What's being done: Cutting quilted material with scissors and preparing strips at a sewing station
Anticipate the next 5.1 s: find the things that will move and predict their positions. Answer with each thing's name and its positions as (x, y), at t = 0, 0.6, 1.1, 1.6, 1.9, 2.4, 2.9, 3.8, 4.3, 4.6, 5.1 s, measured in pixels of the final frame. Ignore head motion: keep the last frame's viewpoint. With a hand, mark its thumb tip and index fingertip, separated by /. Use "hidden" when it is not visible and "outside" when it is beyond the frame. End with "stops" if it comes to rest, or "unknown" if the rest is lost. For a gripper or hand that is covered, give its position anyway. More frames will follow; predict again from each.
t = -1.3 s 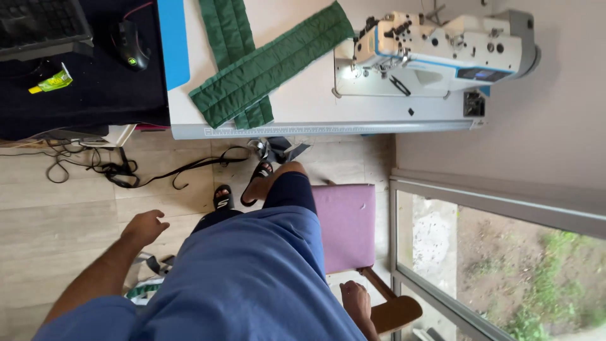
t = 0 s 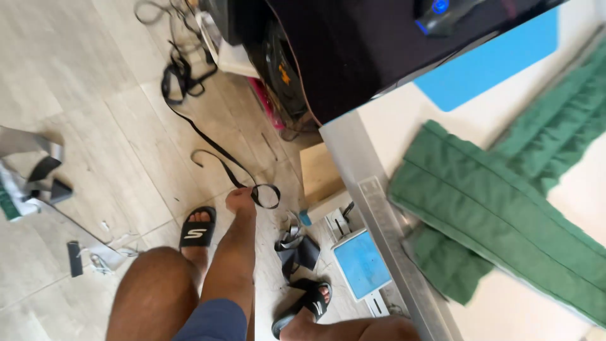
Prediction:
black webbing strap: (227, 159) outside outside (404, 306) outside outside (407, 328) outside outside outside outside
green quilted fabric strip: (502, 218) (502, 218) (502, 218) (502, 218) (502, 218) (502, 218) (502, 218) (502, 218) (488, 273) (504, 279) outside
left hand: (249, 187)/(244, 188) outside outside outside outside/(350, 325) (404, 211)/(403, 193) (382, 204)/(384, 173) outside (484, 282)/(487, 286) (459, 298)/(454, 290) outside

